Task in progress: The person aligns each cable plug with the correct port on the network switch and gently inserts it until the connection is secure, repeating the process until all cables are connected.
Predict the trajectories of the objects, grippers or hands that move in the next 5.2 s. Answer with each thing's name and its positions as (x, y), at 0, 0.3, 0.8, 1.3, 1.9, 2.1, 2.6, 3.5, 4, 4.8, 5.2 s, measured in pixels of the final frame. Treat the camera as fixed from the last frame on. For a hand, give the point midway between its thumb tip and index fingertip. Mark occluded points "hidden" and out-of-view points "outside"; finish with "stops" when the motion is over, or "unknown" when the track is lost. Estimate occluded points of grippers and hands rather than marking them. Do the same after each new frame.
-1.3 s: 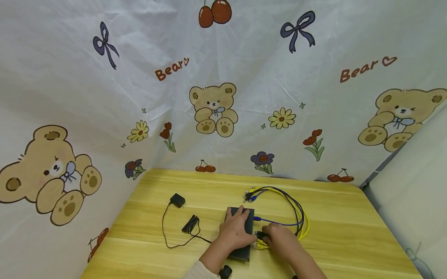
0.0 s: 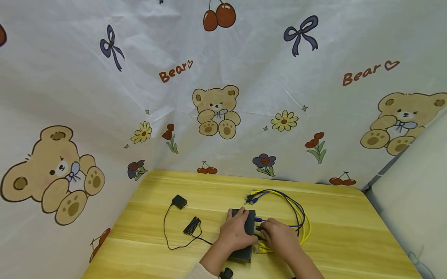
black ethernet cable: (304, 215) (304, 214) (303, 213) (303, 212) (304, 213) (304, 212) (304, 211) (302, 209) (300, 203) stops
right hand: (264, 232) (264, 233) (264, 232) (262, 232) (262, 232) (261, 232) (263, 231) (267, 234) (269, 242) stops

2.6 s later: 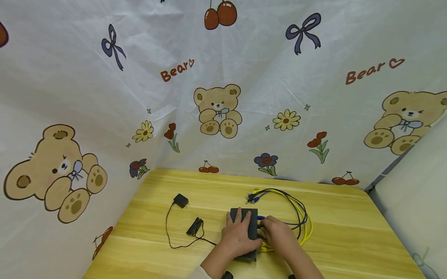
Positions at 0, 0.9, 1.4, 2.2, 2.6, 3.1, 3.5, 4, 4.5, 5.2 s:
black network switch: (244, 234) (243, 230) (242, 230) (242, 228) stops
black ethernet cable: (305, 211) (301, 210) (299, 199) stops
black ethernet cable: (300, 220) (300, 220) (299, 217) (299, 217) (297, 216) (296, 217) (294, 216) (297, 213) (298, 212) (296, 208)
left hand: (261, 226) (261, 232) (258, 228) (256, 227) (255, 227) stops
right hand: (264, 230) (269, 234) (271, 241) (267, 243) (268, 242) (262, 245) (260, 244) (266, 230) (265, 222) (264, 227)

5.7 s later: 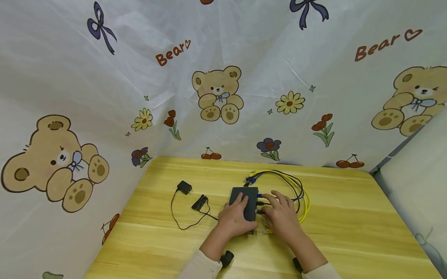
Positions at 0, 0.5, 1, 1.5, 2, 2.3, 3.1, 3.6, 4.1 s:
right hand: (265, 215) (265, 218) (265, 213) (276, 222) (275, 230) (274, 230) (267, 220) (270, 215) (264, 221)

